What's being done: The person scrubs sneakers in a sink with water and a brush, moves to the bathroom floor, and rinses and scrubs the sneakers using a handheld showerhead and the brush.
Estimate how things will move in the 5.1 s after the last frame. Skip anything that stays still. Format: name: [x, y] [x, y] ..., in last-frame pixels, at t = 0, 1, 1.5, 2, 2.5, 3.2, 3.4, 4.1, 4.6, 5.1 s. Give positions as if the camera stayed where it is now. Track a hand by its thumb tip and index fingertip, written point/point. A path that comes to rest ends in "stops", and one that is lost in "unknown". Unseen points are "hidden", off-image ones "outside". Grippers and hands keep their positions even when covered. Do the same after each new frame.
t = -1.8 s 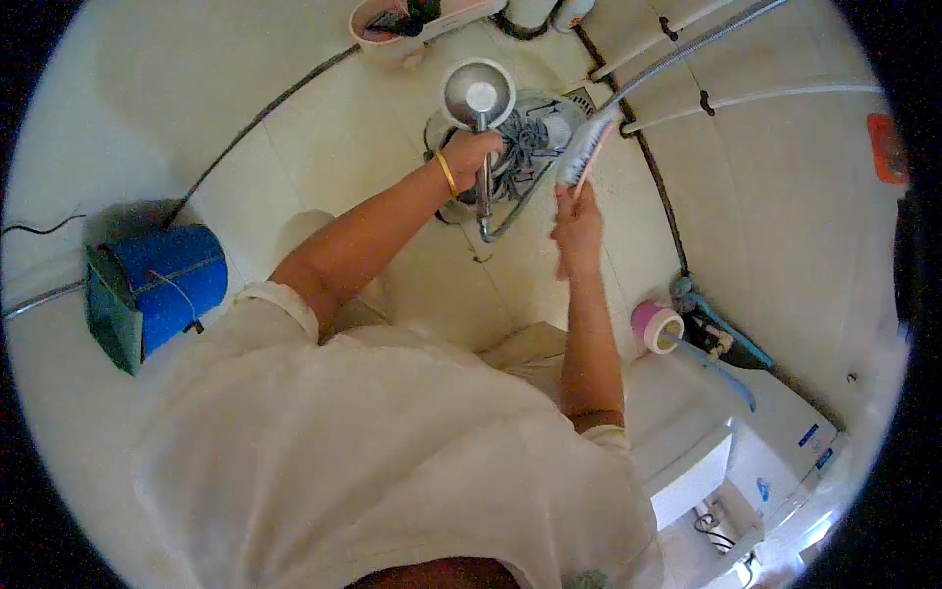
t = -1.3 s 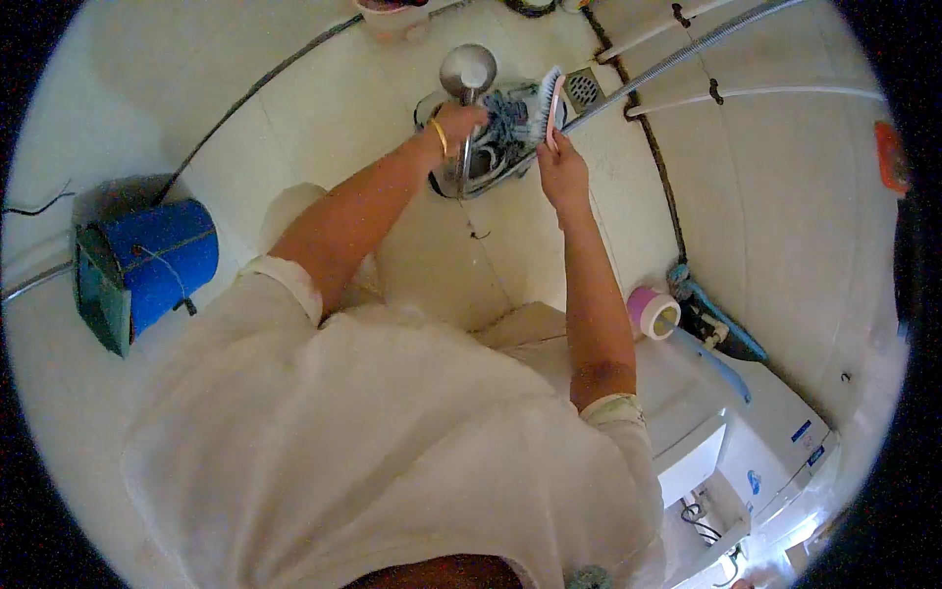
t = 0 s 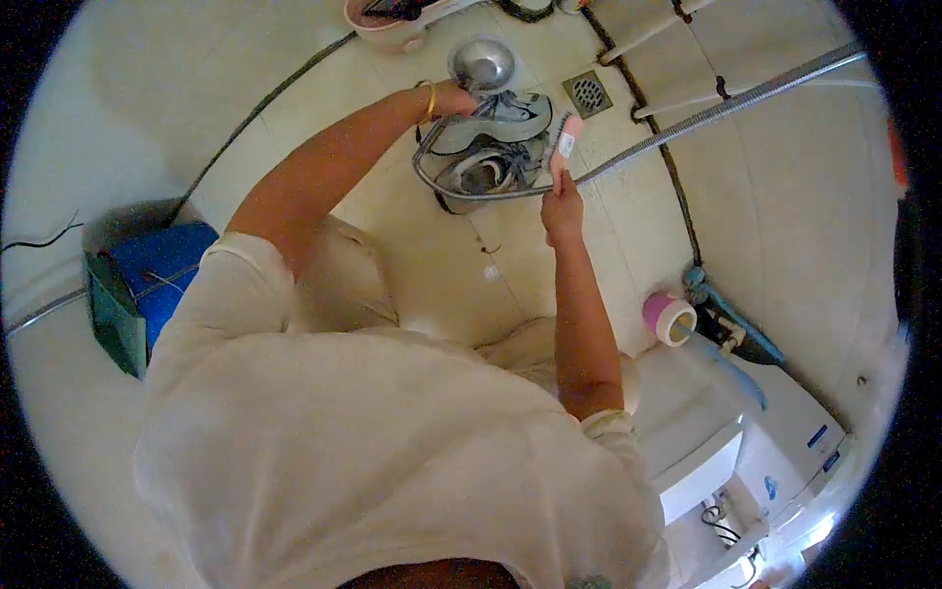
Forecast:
chrome handheld showerhead: [481, 68] [445, 73] [442, 77] [412, 53] [413, 50] [415, 56] [420, 59] [442, 83] stops
pink scrub brush: [564, 150] [575, 114] [500, 122] [528, 38] [552, 75] [516, 95] [513, 89] [493, 91] [478, 126] [505, 94]
gray sneaker: [497, 118] [502, 72] [492, 62] [448, 76] [456, 72] [437, 65] [436, 77] [456, 92] stops
left hand: [469, 116]/[464, 117] [444, 117]/[437, 118] [448, 113]/[442, 120] [428, 87]/[415, 96] [422, 81]/[407, 95] [430, 86]/[434, 96] [431, 87]/[435, 96] [459, 114]/[455, 124] [458, 110]/[457, 120] [460, 104]/[458, 117]
right hand: [552, 192]/[565, 169] [530, 139]/[535, 144] [480, 177]/[488, 176] [498, 70]/[522, 69] [511, 86]/[524, 85] [489, 103]/[497, 98] [493, 107]/[501, 102] [499, 133]/[505, 113] [489, 160]/[500, 141] [510, 135]/[518, 117]

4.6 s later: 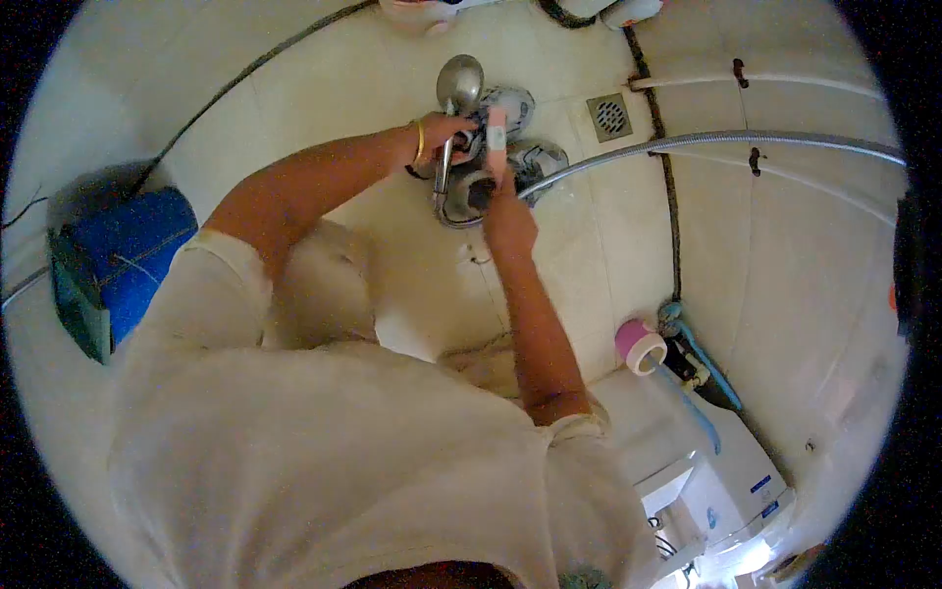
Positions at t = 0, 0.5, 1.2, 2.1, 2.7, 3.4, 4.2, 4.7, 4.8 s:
chrome handheld showerhead: [459, 88] [461, 86] [472, 89] [468, 95] [461, 82] [479, 81] [460, 107] [451, 118] [451, 117]
pink scrub brush: [496, 147] [531, 116] [526, 107] [493, 150] [514, 122] [455, 166] [457, 144] [481, 137] [459, 153]
left hand: [476, 124]/[472, 132] [481, 120]/[474, 131] [477, 137]/[477, 142] [477, 134]/[484, 137] [479, 119]/[474, 127] [464, 121]/[456, 127] [446, 142]/[434, 150] [439, 154]/[425, 158] [434, 159]/[423, 161]
right hand: [503, 188]/[517, 168] [529, 163]/[540, 143] [540, 144]/[545, 132] [481, 183]/[490, 166] [514, 155]/[523, 146] [478, 200]/[470, 203] [439, 159]/[450, 144] [467, 142]/[467, 134] [443, 167]/[441, 160]

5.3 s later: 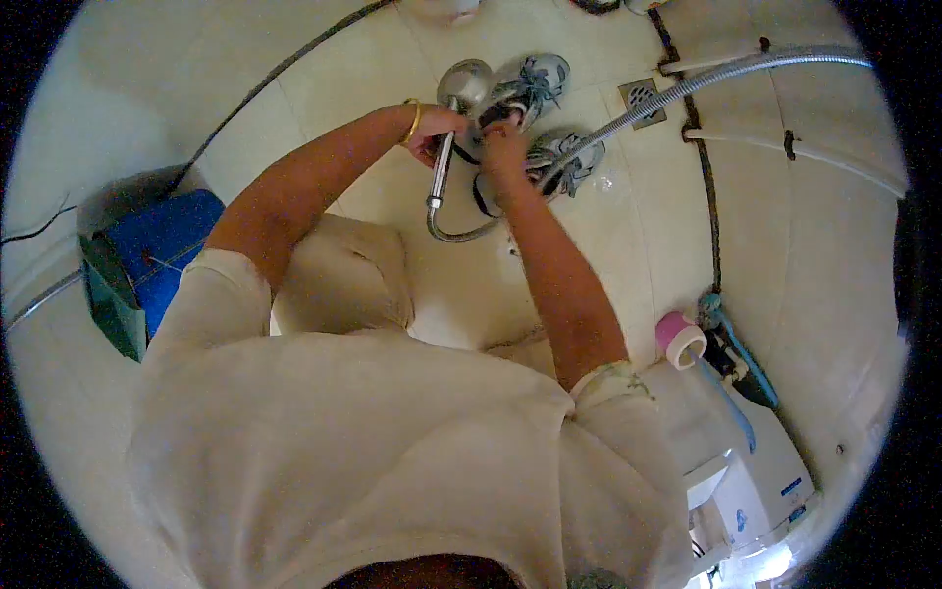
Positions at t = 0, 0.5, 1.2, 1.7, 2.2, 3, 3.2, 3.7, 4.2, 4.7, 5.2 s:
chrome handheld showerhead: [464, 90] [478, 102] [479, 102] [476, 101] [478, 101] [479, 101] [476, 103] [478, 100] [480, 101] [475, 91] [487, 123]
pink scrub brush: [508, 124] [515, 121] [517, 121] [518, 127] [495, 142] [521, 121] [508, 142] [493, 145] [521, 117] [476, 133] [489, 155]
left hand: [469, 132]/[456, 145] [469, 145]/[456, 153] [463, 150]/[453, 151] [474, 145]/[458, 153] [469, 143]/[453, 149] [471, 143]/[455, 148] [471, 148]/[455, 150] [466, 145]/[450, 148] [469, 142]/[453, 145] [457, 134]/[438, 140] [473, 159]/[451, 168]
right hand: [488, 132]/[484, 127] [493, 132]/[492, 123] [492, 133]/[483, 131] [508, 131]/[503, 129] [486, 146]/[481, 147] [507, 122]/[507, 119] [499, 149]/[498, 147] [483, 144]/[483, 140] [514, 115]/[513, 114] [474, 174]/[470, 163] [502, 175]/[496, 160]

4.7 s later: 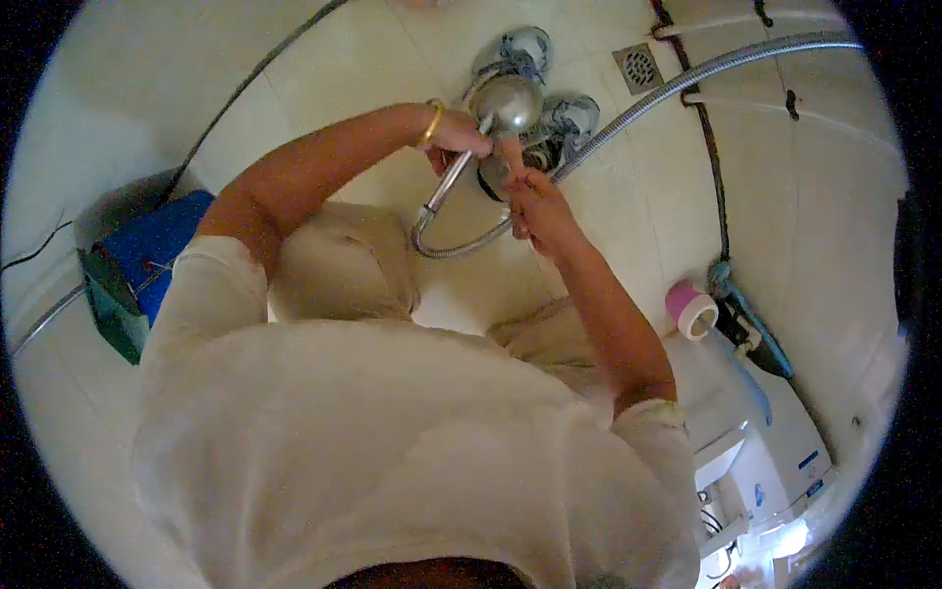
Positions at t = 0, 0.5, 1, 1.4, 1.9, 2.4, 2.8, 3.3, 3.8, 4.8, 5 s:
chrome handheld showerhead: [505, 107] [518, 140] [525, 121] [527, 104] [530, 104] [550, 116] [535, 106] [546, 100] [556, 99] [549, 83] [547, 87]
pink scrub brush: [512, 156] [541, 169] [564, 190] [540, 165] [583, 141] [555, 165] [583, 140] [561, 166] [604, 136] [591, 131] [576, 167]
left hand: [490, 155]/[469, 161] [507, 179]/[484, 188] [511, 174]/[486, 179] [511, 159]/[488, 165] [518, 166]/[493, 169] [533, 166]/[509, 169] [525, 162]/[499, 166] [537, 160]/[511, 164] [544, 161]/[517, 162] [540, 147]/[508, 148] [536, 149]/[505, 148]
right hand: [513, 199]/[508, 187] [545, 203]/[535, 185] [529, 203]/[531, 197] [495, 179]/[493, 179] [546, 146]/[544, 148] [518, 174]/[515, 175] [542, 147]/[542, 149] [527, 169]/[524, 170] [564, 135]/[561, 135] [552, 133]/[547, 133] [536, 169]/[530, 170]

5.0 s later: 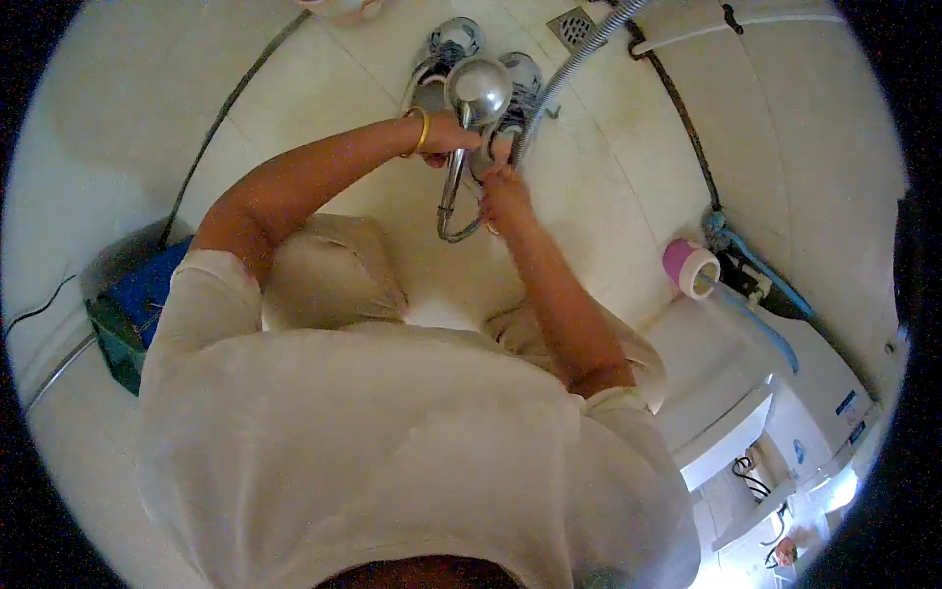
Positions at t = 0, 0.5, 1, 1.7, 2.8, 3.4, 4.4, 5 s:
chrome handheld showerhead: [477, 93] [465, 86] [472, 92] [446, 75] [427, 81] [417, 80] [409, 84] [393, 103]
pink scrub brush: [500, 153] [513, 121] [503, 140] [613, 160] [561, 177] stops
gray sneaker: [515, 106] [515, 106] [515, 106] [515, 106] [507, 98] [570, 36] [543, 71] [535, 79]
left hand: [479, 147]/[454, 152] [474, 140]/[457, 149] [474, 147]/[452, 152] [468, 124]/[450, 134] [448, 139]/[428, 146] [440, 137]/[423, 146] [438, 131]/[419, 145] [424, 145]/[411, 159]
right hand: [489, 165]/[484, 166] [497, 130]/[496, 129] [502, 141]/[496, 146] [637, 229]/[637, 211] [529, 83]/[513, 87] [600, 53]/[577, 26] [580, 56]/[567, 47] [465, 68]/[448, 75]

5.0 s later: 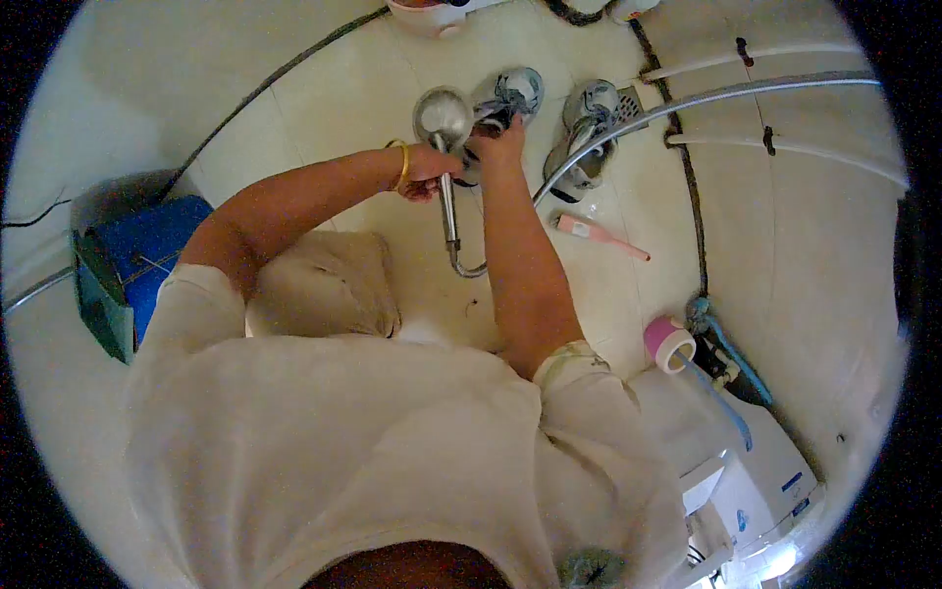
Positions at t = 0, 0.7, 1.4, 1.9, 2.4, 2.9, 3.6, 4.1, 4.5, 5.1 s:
chrome handheld showerhead: [443, 121] [429, 97] [437, 98] [453, 115] [465, 118] [509, 126] [463, 112] [465, 111] [460, 105] [464, 98]
pink scrub brush: [596, 234] [596, 234] [596, 234] [596, 234] [596, 234] [619, 261] [537, 176] [504, 121] [502, 124] [504, 86]
gray sneaker: [500, 109] [563, 57] [552, 44] [506, 91] stops
left hand: [461, 171]/[445, 181] [448, 151]/[429, 164] [451, 155]/[431, 165] [465, 169]/[445, 178] [476, 172]/[458, 178] [507, 184]/[484, 187] [484, 165]/[462, 174] [481, 164]/[462, 170] [473, 159]/[454, 166] [475, 149]/[451, 158]
right hand: [515, 106]/[493, 107] [596, 82]/[574, 46] [582, 67]/[550, 32] [519, 102]/[508, 93] [642, 233]/[649, 227] [629, 264]/[637, 259] [545, 167]/[553, 161] [506, 146]/[507, 130] [513, 162]/[522, 148] [504, 129]/[513, 107]

